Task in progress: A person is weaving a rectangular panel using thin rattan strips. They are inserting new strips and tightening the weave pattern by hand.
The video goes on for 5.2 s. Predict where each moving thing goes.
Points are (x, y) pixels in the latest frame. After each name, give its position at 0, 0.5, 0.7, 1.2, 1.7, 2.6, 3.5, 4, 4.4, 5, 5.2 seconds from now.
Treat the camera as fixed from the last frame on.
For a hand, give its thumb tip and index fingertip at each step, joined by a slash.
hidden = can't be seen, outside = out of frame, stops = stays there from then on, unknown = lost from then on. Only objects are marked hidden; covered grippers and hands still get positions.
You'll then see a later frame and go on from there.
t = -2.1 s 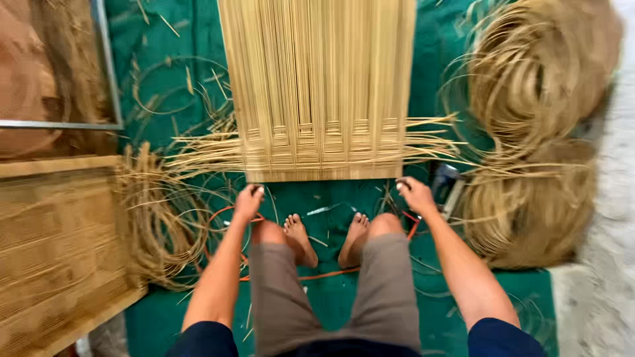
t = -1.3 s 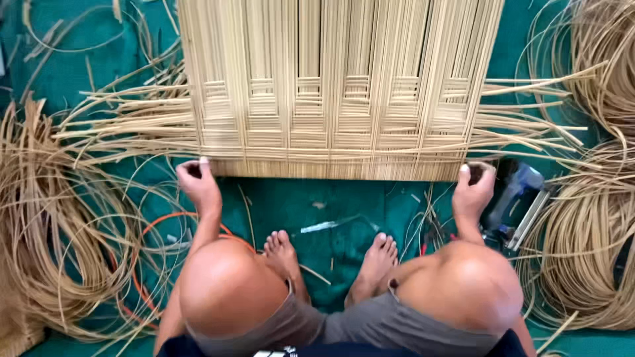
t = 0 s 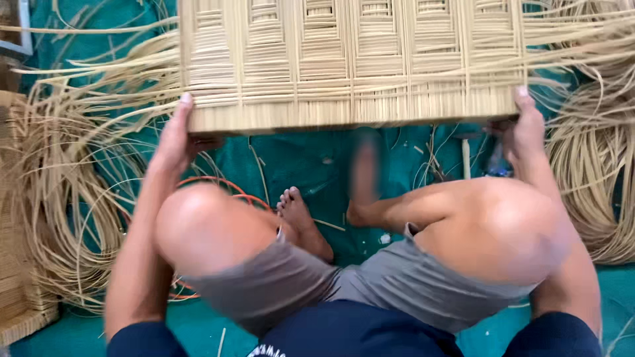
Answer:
woven rattan panel: (352, 55) (350, 55) (344, 74) (344, 70) (355, 59) (344, 11) (359, 17) (357, 38) (346, 54) (351, 74) (349, 74)
left hand: (189, 96)/(208, 104) (196, 108)/(212, 111) (188, 104)/(202, 109) (181, 94)/(199, 103) (181, 93)/(202, 113) (180, 89)/(208, 119) (160, 83)/(200, 116) (204, 124)/(224, 132) (206, 123)/(221, 166) (209, 137)/(198, 163) (232, 93)/(209, 69)
right hand: (518, 91)/(504, 92) (515, 97)/(498, 88) (507, 107)/(487, 101) (520, 104)/(496, 104) (528, 85)/(502, 84) (525, 87)/(499, 108) (585, 60)/(556, 89) (540, 108)/(519, 116) (516, 117)/(509, 117) (515, 116)/(518, 122) (512, 112)/(506, 114)

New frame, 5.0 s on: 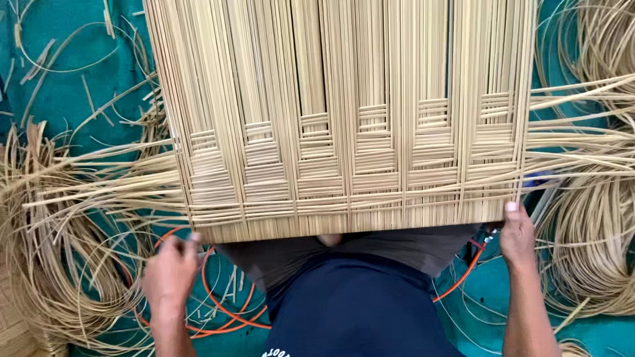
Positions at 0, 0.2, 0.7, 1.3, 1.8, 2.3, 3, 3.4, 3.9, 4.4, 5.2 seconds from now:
woven rattan panel: (347, 109) (345, 111) (338, 108) (336, 114) (342, 111) (357, 121) stops
bunch of thin rattan strips: hidden hidden hidden hidden hidden hidden hidden hidden (163, 277) (171, 270) (188, 269)
left hand: (195, 232)/(186, 253) (218, 209)/(192, 184) (321, 154)/(302, 113) (322, 141)/(319, 115) (321, 141)/(316, 115) (308, 140)/(289, 110) (155, 275)/(121, 282) (188, 278)/(147, 283) (186, 286)/(187, 278) (172, 289)/(167, 287) (196, 275)/(198, 273)
right hand: (512, 205)/(514, 198) (510, 206)/(504, 195) (455, 146)/(462, 126) (419, 148)/(428, 111) (452, 141)/(476, 101) (425, 136)/(450, 94) (196, 296)/(163, 280) (212, 301)/(194, 291) (193, 284)/(190, 277) (197, 262)/(198, 259) (197, 259)/(201, 253)

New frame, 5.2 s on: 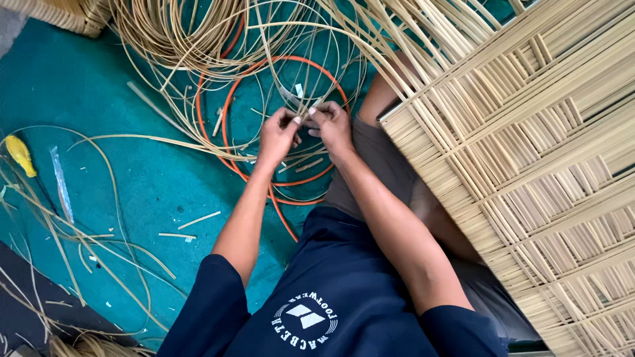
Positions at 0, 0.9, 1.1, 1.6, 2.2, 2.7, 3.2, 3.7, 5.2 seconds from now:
bunch of thin rattan strips: (296, 107) (298, 106) (299, 106) (298, 106) (298, 106) (303, 100) (314, 95) (312, 91) (297, 81)
left hand: (298, 120)/(300, 120) (297, 119)/(299, 122) (297, 119)/(300, 121) (301, 122)/(299, 124) (299, 123)/(298, 121) (294, 118)/(300, 120) (294, 128)/(286, 120) (301, 107)/(297, 104) (303, 101)/(313, 108)

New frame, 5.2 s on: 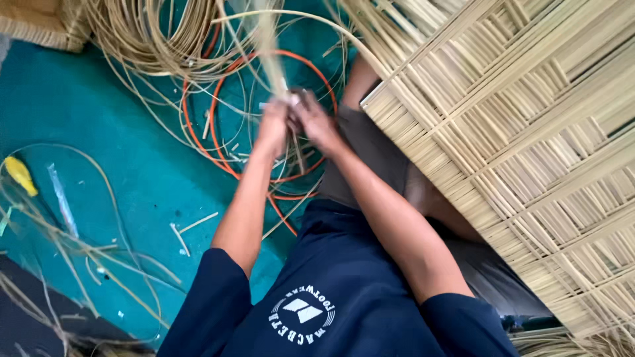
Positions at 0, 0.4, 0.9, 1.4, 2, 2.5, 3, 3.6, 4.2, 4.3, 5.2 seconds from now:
bunch of thin rattan strips: (276, 77) (235, 62) (199, 58) (192, 56) (216, 65) (241, 76) (244, 84) (268, 97) (274, 110) (274, 111) (281, 112)
left hand: (285, 97)/(296, 103) (249, 66)/(260, 71) (202, 53)/(215, 50) (189, 47)/(200, 36) (219, 58)/(231, 52) (254, 71)/(264, 68) (254, 78)/(258, 73) (284, 102)/(293, 97) (282, 125)/(286, 122) (282, 126)/(287, 127) (286, 130)/(288, 135)
right hand: (288, 96)/(287, 96) (282, 121)/(286, 129) (290, 130)/(279, 124) (291, 122)/(283, 130) (298, 110)/(291, 117) (307, 108)/(298, 111) (304, 101)/(294, 89) (309, 95)/(292, 95) (285, 117)/(285, 111) (281, 117)/(279, 113) (290, 125)/(293, 122)

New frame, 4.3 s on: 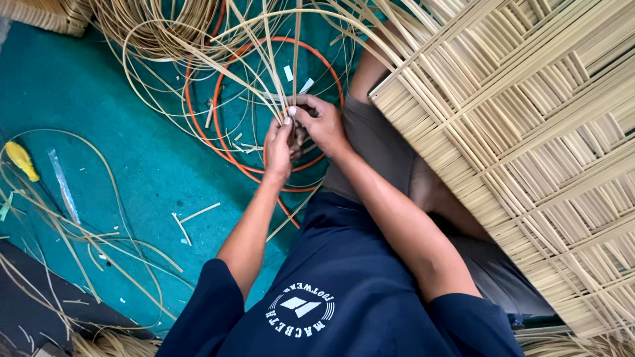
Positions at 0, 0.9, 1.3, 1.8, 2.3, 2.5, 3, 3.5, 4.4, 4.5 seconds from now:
bunch of thin rattan strips: (281, 101) (288, 102) (275, 106) (288, 104) (285, 106) (287, 107) (289, 106) (292, 108) stops
left hand: (289, 117)/(293, 118) (293, 121)/(295, 126) (285, 127)/(285, 128) (289, 124)/(292, 127) (285, 128)/(289, 131) (285, 129)/(290, 131) (283, 127)/(299, 136) (291, 133)/(301, 150) (280, 140)/(286, 131) (278, 135)/(283, 131)
right hand: (288, 108)/(286, 103) (296, 116)/(300, 113) (282, 122)/(278, 110) (291, 112)/(292, 111) (294, 112)/(297, 112) (289, 111)/(290, 106) (286, 118)/(288, 120) (282, 121)/(287, 122) (277, 133)/(285, 136) (277, 130)/(284, 133)

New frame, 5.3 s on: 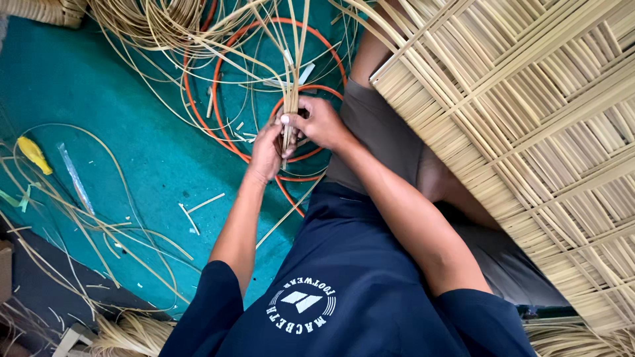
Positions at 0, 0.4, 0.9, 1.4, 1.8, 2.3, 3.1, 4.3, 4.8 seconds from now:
bunch of thin rattan strips: (291, 99) (298, 90) (297, 89) (296, 92) (296, 92) (297, 86) (297, 86) outside outside
left hand: (282, 120)/(288, 112) (286, 118)/(285, 117) (285, 119)/(283, 116) (284, 117)/(288, 118) (286, 121)/(296, 121) (290, 116)/(297, 120) (301, 119)/(308, 126) (541, 6)/(542, 32) outside
right hand: (281, 115)/(287, 116) (285, 105)/(290, 108) (283, 104)/(282, 101) (284, 103)/(285, 98) (282, 109)/(283, 101) (290, 102)/(291, 99) (291, 108)/(289, 101) (494, 92)/(494, 87) outside

